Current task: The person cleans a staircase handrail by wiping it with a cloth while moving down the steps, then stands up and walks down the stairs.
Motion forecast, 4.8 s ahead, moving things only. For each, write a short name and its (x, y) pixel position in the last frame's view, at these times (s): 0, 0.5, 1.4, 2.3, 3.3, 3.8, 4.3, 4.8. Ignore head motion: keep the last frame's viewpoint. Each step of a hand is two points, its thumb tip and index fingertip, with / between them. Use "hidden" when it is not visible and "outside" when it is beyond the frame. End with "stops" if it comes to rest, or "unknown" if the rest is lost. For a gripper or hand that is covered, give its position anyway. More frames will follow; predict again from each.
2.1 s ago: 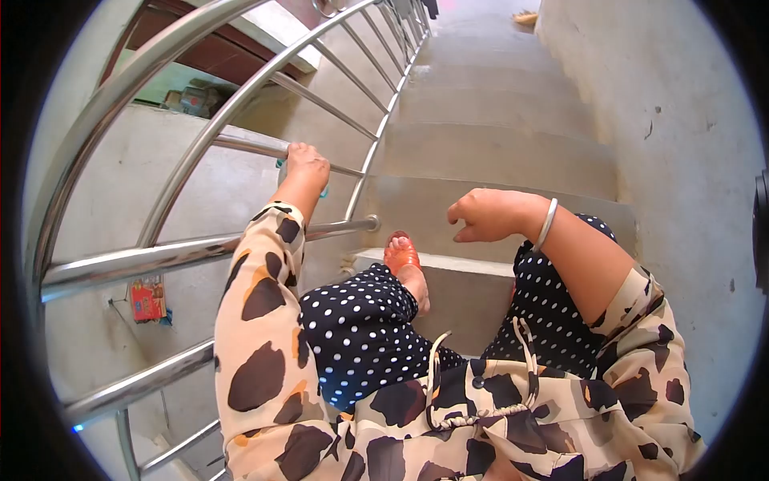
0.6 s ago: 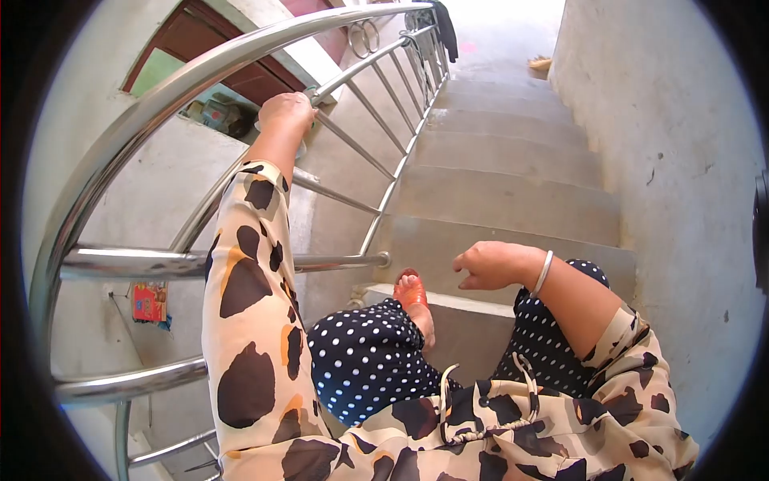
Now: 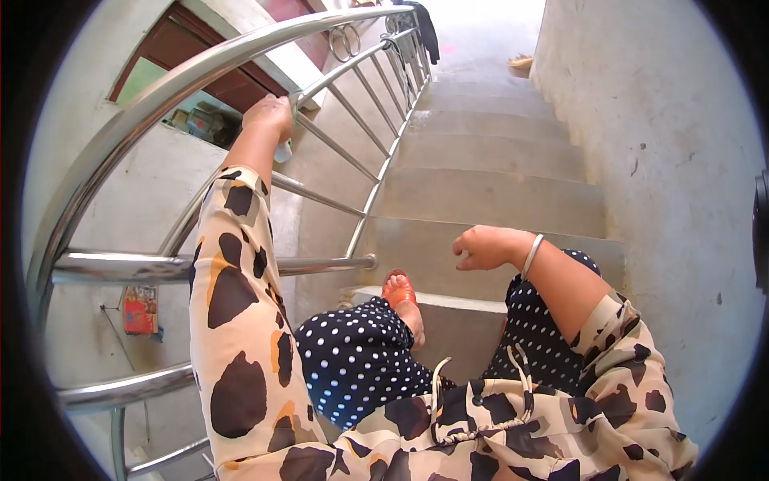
grey and teal cleaning cloth: (286, 120) (243, 176) (283, 118) (258, 117) (312, 72) (278, 120) (222, 129) (209, 99)
left hand: (279, 126)/(281, 109) (245, 188)/(235, 179) (270, 137)/(271, 118) (263, 131)/(262, 123) (315, 101)/(314, 94) (274, 155)/(287, 133) (203, 130)/(207, 115) (196, 94)/(187, 86)
right hand: (463, 270)/(460, 254) (477, 226)/(480, 217) (460, 241)/(461, 229) (466, 233)/(472, 225) (449, 255)/(450, 244) (479, 233)/(486, 227) (483, 237)/(485, 227) (474, 231)/(476, 223)

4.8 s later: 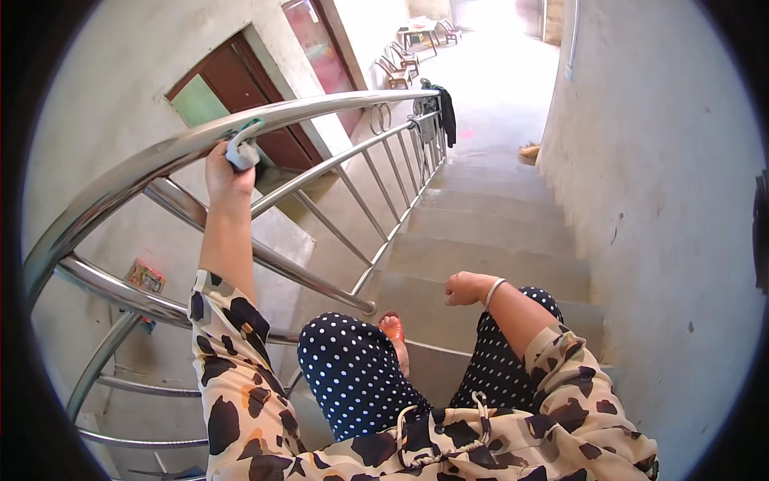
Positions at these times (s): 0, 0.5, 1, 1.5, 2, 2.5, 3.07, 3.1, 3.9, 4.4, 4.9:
grey and teal cleaning cloth: (244, 148) (298, 155) (277, 194) (271, 185) (280, 180) (238, 221) (263, 247) (276, 255) (261, 245) (274, 254) (263, 239)
left hand: (234, 140)/(229, 131) (294, 149)/(289, 138) (274, 208)/(275, 200) (292, 201)/(290, 189) (293, 196)/(294, 189) (238, 260)/(239, 233) (270, 245)/(258, 242) (280, 255)/(269, 251) (267, 240)/(249, 237) (281, 251)/(267, 244) (266, 235)/(248, 235)
right hand: (449, 305)/(453, 297) (439, 299)/(444, 293) (447, 310)/(457, 306) (446, 311)/(453, 305) (437, 325)/(442, 316) (439, 325)/(446, 316) (437, 322)/(446, 315) (437, 322)/(446, 316) (431, 330)/(439, 323) (428, 334)/(432, 323) (428, 327)/(431, 320)

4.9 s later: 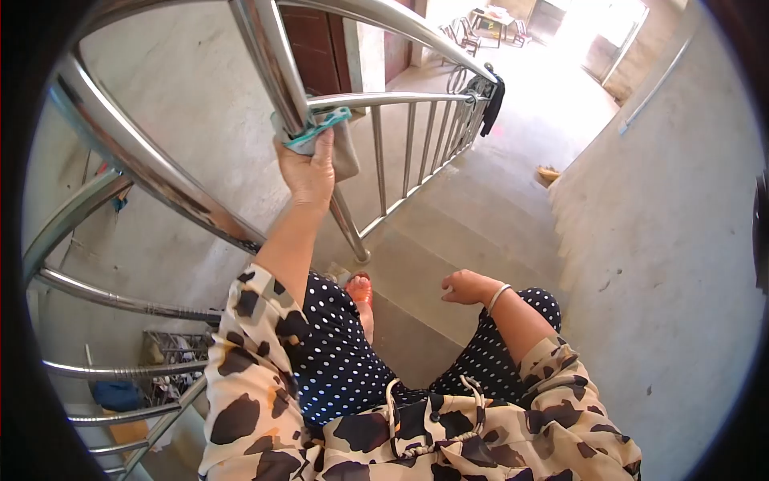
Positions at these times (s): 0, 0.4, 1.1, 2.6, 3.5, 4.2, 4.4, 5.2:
grey and teal cleaning cloth: (321, 135) (338, 200) (334, 167) (369, 88) (396, 126) (348, 148) (350, 171) (358, 262)
left hand: (330, 130)/(300, 122) (350, 199)/(331, 189) (340, 173)/(324, 158) (358, 87)/(355, 83) (392, 123)/(387, 117) (360, 159)/(361, 137) (363, 142)/(358, 145) (333, 249)/(325, 250)
right hand: (445, 299)/(447, 292) (446, 308)/(447, 300) (445, 302)/(445, 292) (466, 302)/(473, 292) (470, 312)/(467, 311) (369, 50)/(397, 70) (331, 60)/(358, 86) (293, 95)/(323, 115)

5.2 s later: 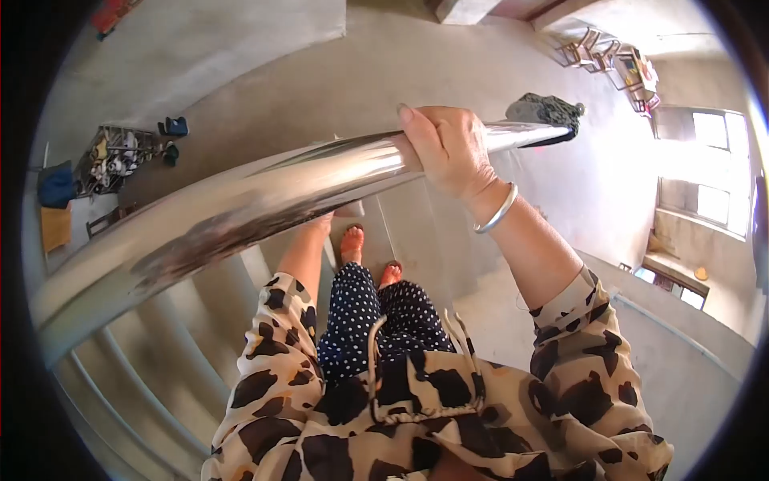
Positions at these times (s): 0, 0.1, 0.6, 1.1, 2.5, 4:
grey and teal cleaning cloth: (347, 207) (319, 147) (439, 245) (446, 33) (521, 82) (536, 98)
left hand: (333, 184)/(326, 174) (327, 184)/(322, 179) (452, 245)/(446, 218) (433, 98)/(444, 22) (530, 107)/(531, 95) (536, 110)/(535, 99)
right hand: (403, 116)/(414, 142) (405, 117)/(417, 143) (438, 88)/(445, 87) (525, 259)/(522, 255) (554, 174)/(551, 170) (540, 299)/(537, 300)

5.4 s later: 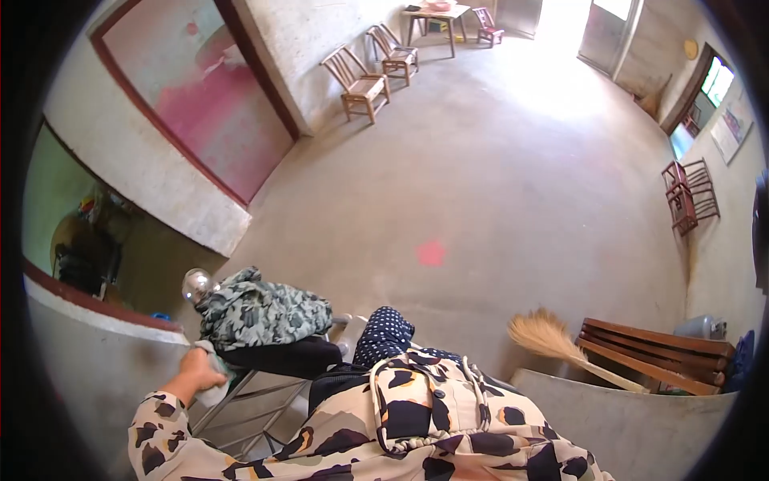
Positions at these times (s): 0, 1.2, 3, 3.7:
grey and teal cleaning cloth: (213, 367) (259, 190) (342, 204) (213, 206)
left hand: (224, 379)/(206, 358) (275, 198)/(256, 198) (444, 294)/(446, 290) (224, 211)/(217, 219)
right hand: (528, 402)/(522, 410) (266, 190)/(264, 210) (344, 202)/(337, 208) (393, 163)/(397, 167)

